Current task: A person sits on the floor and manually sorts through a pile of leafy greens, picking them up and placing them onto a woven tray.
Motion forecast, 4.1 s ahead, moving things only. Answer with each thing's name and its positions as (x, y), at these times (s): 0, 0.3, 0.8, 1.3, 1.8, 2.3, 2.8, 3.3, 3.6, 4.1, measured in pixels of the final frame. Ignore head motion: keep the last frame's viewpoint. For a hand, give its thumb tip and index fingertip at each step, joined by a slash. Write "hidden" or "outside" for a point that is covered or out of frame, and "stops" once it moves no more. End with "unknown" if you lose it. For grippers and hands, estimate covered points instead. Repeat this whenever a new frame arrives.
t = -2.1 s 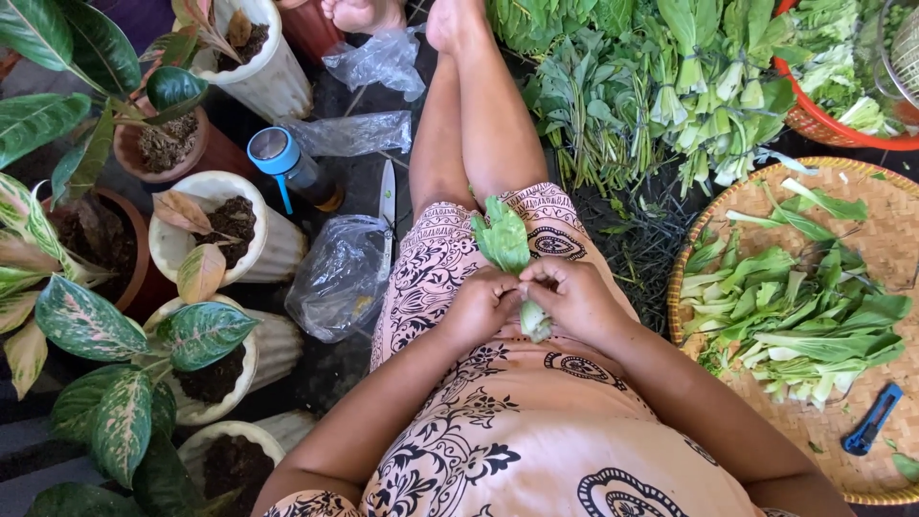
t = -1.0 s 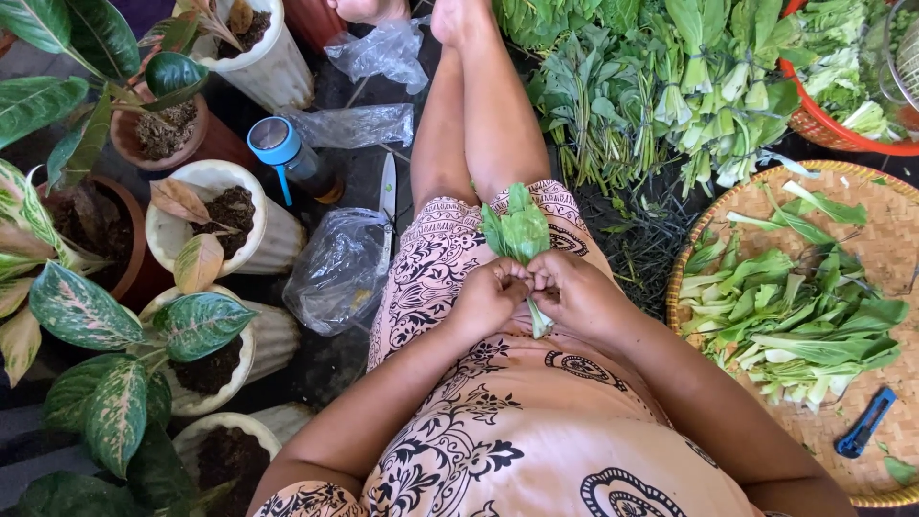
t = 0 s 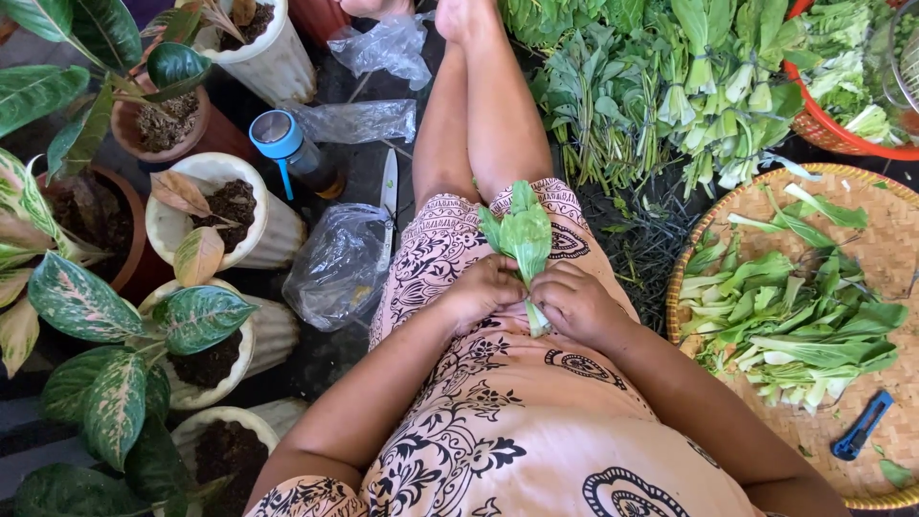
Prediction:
small pale green bok choy bunch: (527, 253) (529, 252) (531, 256) (586, 205) (758, 86) hidden hidden hidden hidden hidden
broad-leaved bok choy bunch: hidden hidden hidden hidden hidden hidden hidden hidden (870, 362) (897, 340)
left hand: (525, 296)/(516, 266) (518, 295)/(514, 264) (506, 290)/(504, 263) (522, 276)/(513, 241) (510, 274)/(510, 249) (514, 275)/(515, 257) (557, 299)/(569, 295) (514, 323)/(518, 314) (504, 332)/(502, 297) (496, 294)/(487, 266)
right hand: (538, 298)/(532, 300) (539, 293)/(540, 299) (560, 291)/(562, 284) (594, 266)/(609, 235) (727, 123)/(724, 132) (662, 198)/(657, 199) (580, 312)/(576, 309) (668, 322)/(662, 316) (795, 358)/(789, 392) (836, 351)/(831, 349)

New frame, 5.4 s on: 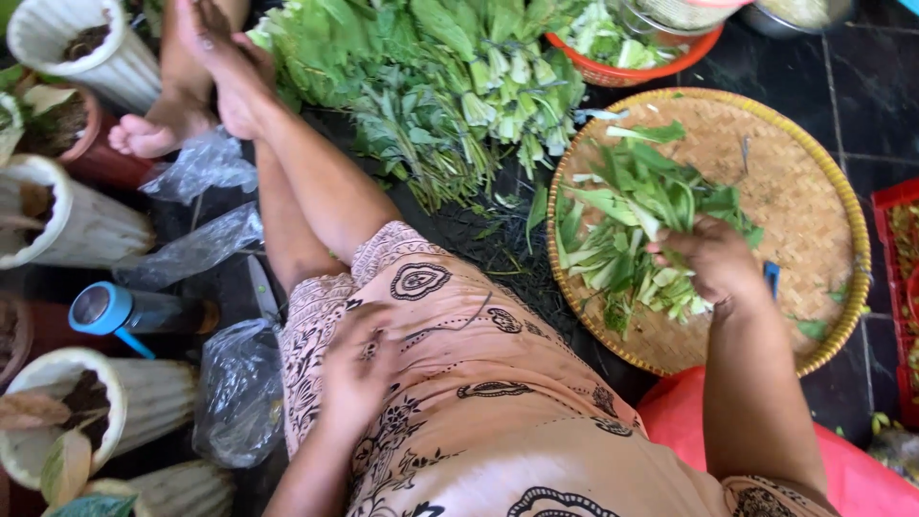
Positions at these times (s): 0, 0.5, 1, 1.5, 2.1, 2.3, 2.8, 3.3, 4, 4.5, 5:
broad-leaved bok choy bunch: (643, 205) (434, 282) (437, 272) (416, 274) (449, 247) (425, 255) (389, 295) (392, 294) (391, 289) (380, 283) (376, 279)
left hand: (398, 339)/(398, 311) (443, 302)/(463, 296) (428, 305)/(439, 300) (405, 301)/(412, 301) (402, 304)/(414, 297) (425, 303)/(438, 303) (418, 313)/(430, 328) (414, 314)/(430, 316) (411, 299)/(436, 311) (404, 305)/(417, 294) (402, 300)/(422, 297)
right hand: (661, 233)/(661, 234) (469, 305)/(467, 299) (480, 284)/(476, 279) (467, 296)/(465, 295) (495, 263)/(491, 227) (464, 293)/(457, 259) (423, 334)/(424, 288) (434, 324)/(426, 290) (434, 340)/(427, 286) (425, 327)/(418, 285) (441, 331)/(439, 313)

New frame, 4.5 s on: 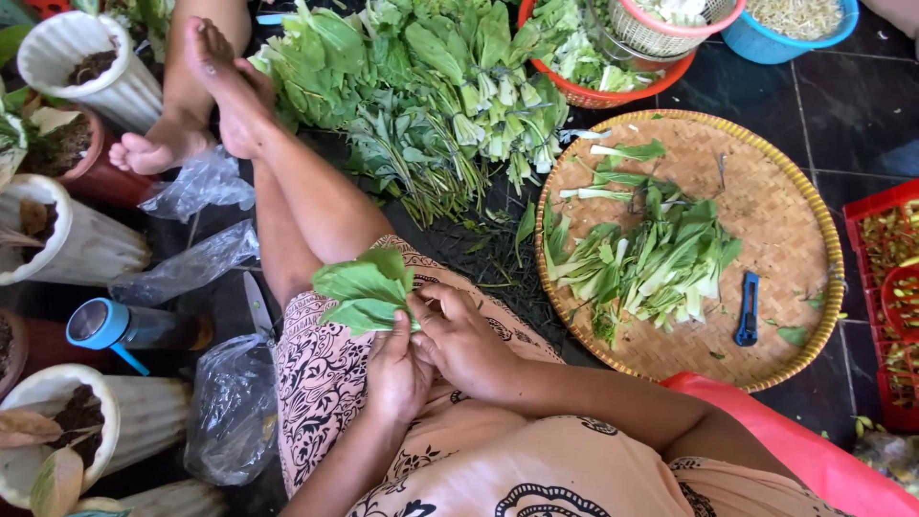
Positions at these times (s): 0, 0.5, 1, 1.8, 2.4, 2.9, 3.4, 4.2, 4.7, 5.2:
broad-leaved bok choy bunch: (370, 294) (367, 291) (367, 294) (412, 239) (396, 305) (387, 313) (397, 318) stops
thin dark tie strip: (360, 382) (360, 382) (360, 382) (360, 382) (300, 401) hidden hidden hidden (361, 371) (356, 363)
left hand: (395, 316)/(408, 305) (392, 310)/(412, 307) (395, 318)/(407, 303) (365, 358)/(362, 334) (356, 382)/(371, 373) (388, 367)/(393, 358) (393, 356)/(393, 346) (417, 350)/(403, 343) (410, 352)/(407, 347) (404, 346)/(406, 346)
right hand: (415, 337)/(408, 295) (431, 340)/(428, 323) (427, 337)/(425, 314) (428, 293)/(427, 287) (408, 350)/(417, 354) (393, 377)/(411, 366) (451, 345)/(439, 325) (415, 349)/(413, 346) (417, 351)/(415, 348) (412, 346)/(408, 342)

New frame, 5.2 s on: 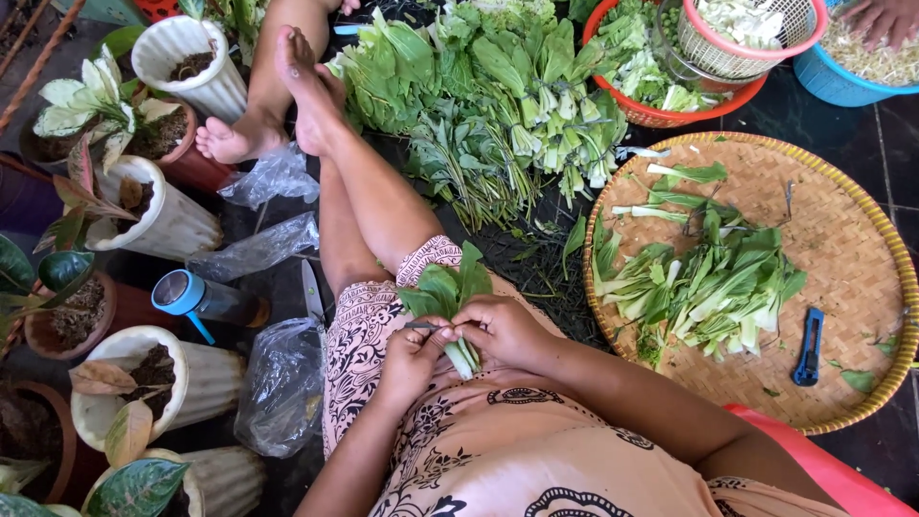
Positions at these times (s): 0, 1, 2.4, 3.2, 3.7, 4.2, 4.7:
left hand: (452, 331)/(454, 331) (453, 333)/(448, 330) (452, 329)/(441, 320) (453, 329)/(453, 325) (443, 327)/(441, 329) (435, 329)/(428, 304) (444, 333)/(436, 309)
right hand: (460, 331)/(456, 327) (459, 324)/(461, 329) (486, 319)/(485, 312) (462, 331)/(460, 322) (454, 340)/(468, 338) (464, 324)/(463, 322) (455, 333)/(454, 334)

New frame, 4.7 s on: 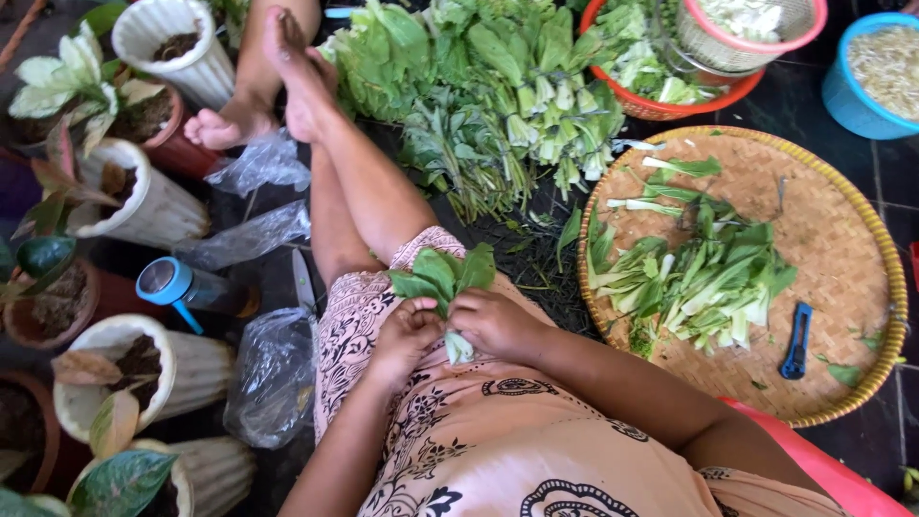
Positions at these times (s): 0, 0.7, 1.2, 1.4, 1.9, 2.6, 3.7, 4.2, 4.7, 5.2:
broad-leaved bok choy bunch: (448, 293) (444, 279) (542, 68) hidden hidden hidden hidden hidden hidden hidden
slender bok choy bunch: hidden hidden hidden hidden hidden (729, 249) (745, 273) (702, 271) (726, 279) (463, 261)
single green leaf: (569, 230) (569, 230) (569, 230) (568, 220) (629, 178) hidden hidden hidden hidden hidden
left hand: (444, 327)/(436, 303) (444, 315)/(427, 291) (418, 307)/(405, 288) (420, 304)/(409, 287) (417, 303)/(410, 289) (418, 303)/(411, 289) (416, 302)/(412, 288) (420, 302)/(415, 288) (422, 301)/(417, 287) (480, 297)/(469, 271)
right hand: (456, 327)/(455, 328) (461, 316)/(461, 285) (567, 107)/(569, 94) (567, 235)/(572, 239) (618, 228)/(614, 225) (682, 278)/(716, 293) (705, 287)/(719, 305) (664, 299)/(689, 316) (684, 280)/(686, 297) (471, 293)/(469, 287)

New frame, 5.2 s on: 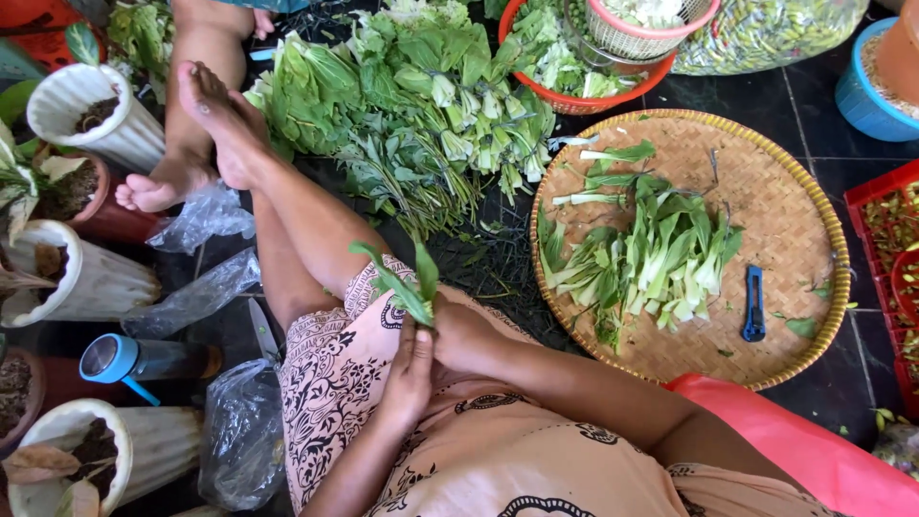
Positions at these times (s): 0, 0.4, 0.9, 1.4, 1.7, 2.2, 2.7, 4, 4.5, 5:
slender bok choy bunch: (408, 290) (394, 300) (382, 305) (368, 323) (359, 322) (355, 317) (357, 310) (465, 305) (408, 301) (421, 302)
left hand: (426, 325)/(417, 299) (382, 332)/(397, 301) (385, 343)/(397, 331) (392, 336)/(399, 342) (379, 332)/(389, 337) (378, 335)/(390, 343) (389, 342)/(391, 342) (454, 361)/(450, 340) (424, 346)/(422, 329) (435, 359)/(431, 339)
right hand: (421, 321)/(419, 314) (393, 344)/(386, 344) (400, 356)/(396, 345) (403, 363)/(396, 345) (404, 408)/(377, 346) (394, 383)/(387, 353) (396, 367)/(389, 347) (432, 326)/(425, 327) (435, 346)/(433, 343) (413, 361)/(398, 368)

